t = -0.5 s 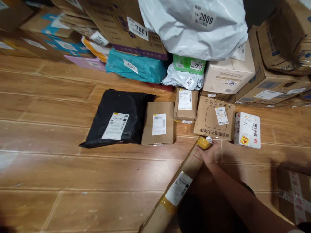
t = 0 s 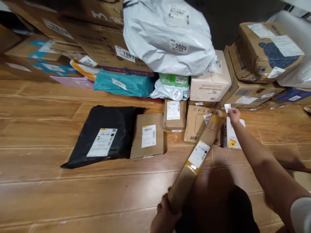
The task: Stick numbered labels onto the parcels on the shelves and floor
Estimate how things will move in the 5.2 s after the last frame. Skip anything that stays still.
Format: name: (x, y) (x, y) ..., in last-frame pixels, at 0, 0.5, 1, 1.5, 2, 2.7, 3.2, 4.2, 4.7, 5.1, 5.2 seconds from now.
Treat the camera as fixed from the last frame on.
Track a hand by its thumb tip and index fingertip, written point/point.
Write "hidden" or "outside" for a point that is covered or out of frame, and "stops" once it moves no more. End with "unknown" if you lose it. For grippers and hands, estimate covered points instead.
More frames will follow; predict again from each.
strip of numbered labels: hidden (149, 210) (149, 210) (149, 210) (149, 210) (149, 210) (149, 210) (149, 210) (149, 210) (163, 195) (183, 184)
long narrow cardboard box with yellow tape: (195, 162) (208, 151) (209, 150) (209, 154) (210, 153) (214, 162) (215, 162) (216, 164) (215, 158) (211, 154) (211, 154)
small white number sticker: (228, 108) (201, 182) (200, 195) (212, 208) (213, 204) (217, 232) (218, 231) (221, 229) hidden hidden hidden
left hand: (180, 211)/(180, 195) (198, 199)/(194, 177) (189, 204)/(195, 182) (203, 191)/(202, 188) (203, 190)/(199, 198) (210, 195)/(207, 204) unknown
right hand: (230, 104)/(232, 108) (202, 182)/(204, 181) (201, 193)/(202, 195) (211, 208)/(212, 207) (216, 206)/(217, 204) outside outside outside/(227, 206) (215, 218)/(215, 189) (208, 187)/(215, 180) unknown

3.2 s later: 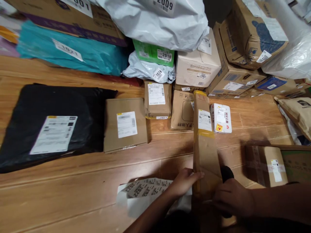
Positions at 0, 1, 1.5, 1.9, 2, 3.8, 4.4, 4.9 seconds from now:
strip of numbered labels: (148, 193) (148, 193) (148, 193) (149, 180) (166, 167) hidden hidden hidden
long narrow cardboard box with yellow tape: (204, 146) (206, 146) (203, 142) (200, 139) (200, 139) hidden hidden hidden
right hand: (214, 204)/(214, 205) (205, 207)/(218, 180) (205, 193)/(203, 170) (197, 169)/(203, 162) unknown

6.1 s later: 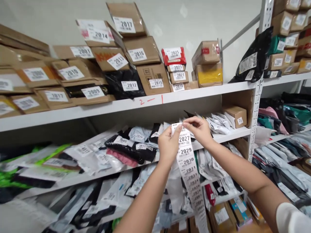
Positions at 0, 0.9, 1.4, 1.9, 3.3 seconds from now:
strip of numbered labels: (189, 167) (215, 130) (214, 117) (217, 112) (222, 117)
sticker numbered 2026: (178, 127) (207, 80) (211, 78) stops
sticker numbered 2027: (184, 139) (210, 98) (214, 91) (215, 82) (218, 50)
sticker numbered 2029: (185, 151) (207, 109) (211, 102) (214, 92) (219, 101)
sticker numbered 2034: (193, 184) (213, 135) (216, 124) (219, 118) (225, 125)
left hand: (182, 127)/(181, 132) (208, 101)/(207, 108) (211, 89)/(208, 91) (217, 83)/(213, 83) (221, 104)/(220, 111)
right hand: (182, 125)/(183, 124) (209, 77)/(208, 76) (213, 77)/(214, 75) (212, 81)/(212, 80) (221, 96)/(218, 96)

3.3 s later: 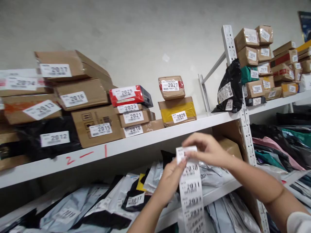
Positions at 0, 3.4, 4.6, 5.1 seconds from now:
strip of numbered labels: (191, 191) outside (243, 230) (237, 229)
sticker numbered 2029: (187, 153) outside (242, 225) (237, 225)
left hand: (191, 160)/(194, 166) (228, 212)/(228, 208) (230, 232)/(237, 230) (229, 217)/(235, 215)
right hand: (185, 149)/(183, 147) outside (243, 224)/(244, 231) (240, 225)/(238, 230)

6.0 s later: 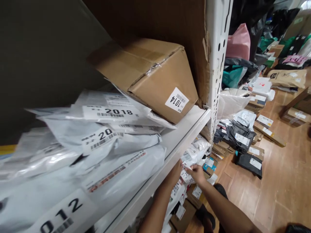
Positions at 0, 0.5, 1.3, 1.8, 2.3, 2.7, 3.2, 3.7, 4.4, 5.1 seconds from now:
strip of numbered labels: (188, 176) (200, 174) (200, 162) (195, 161) (195, 162) (195, 163) (198, 165) (205, 169) (196, 157) (197, 162)
left hand: (181, 165)/(184, 167) (185, 153)/(191, 151) (192, 146)/(193, 150) (191, 153)/(194, 150) (191, 151)/(192, 152) (191, 152)/(192, 152) (188, 153)/(189, 152) (188, 153)/(193, 154) (187, 152)/(194, 144) (191, 151)/(192, 151)
right hand: (184, 167)/(190, 173) (198, 168)/(196, 169) (200, 156)/(198, 160) (193, 150)/(197, 156) (194, 154)/(197, 158) (194, 154)/(196, 158) (196, 157)/(201, 162) (206, 163)/(205, 167) (196, 151)/(198, 157) (193, 153)/(199, 158)

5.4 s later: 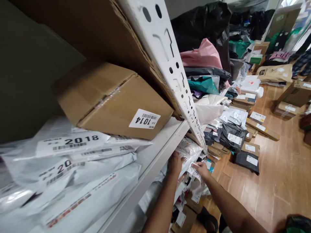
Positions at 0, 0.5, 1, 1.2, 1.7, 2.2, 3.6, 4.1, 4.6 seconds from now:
strip of numbered labels: (194, 173) (190, 167) (191, 170) (190, 169) (202, 172) (196, 161) hidden (217, 177) outside
sticker numbered 2034: hidden hidden hidden hidden (197, 163) (191, 153) (189, 153) (189, 151) hidden
left hand: (182, 158)/(179, 154) (183, 160)/(187, 160) (184, 155)/(183, 157) (182, 155)/(182, 155) (183, 154)/(181, 148) (186, 153)/(189, 155) (187, 152)/(188, 153) (191, 169)/(198, 165) outside
right hand: (191, 164)/(195, 168) (189, 159)/(189, 163) unknown

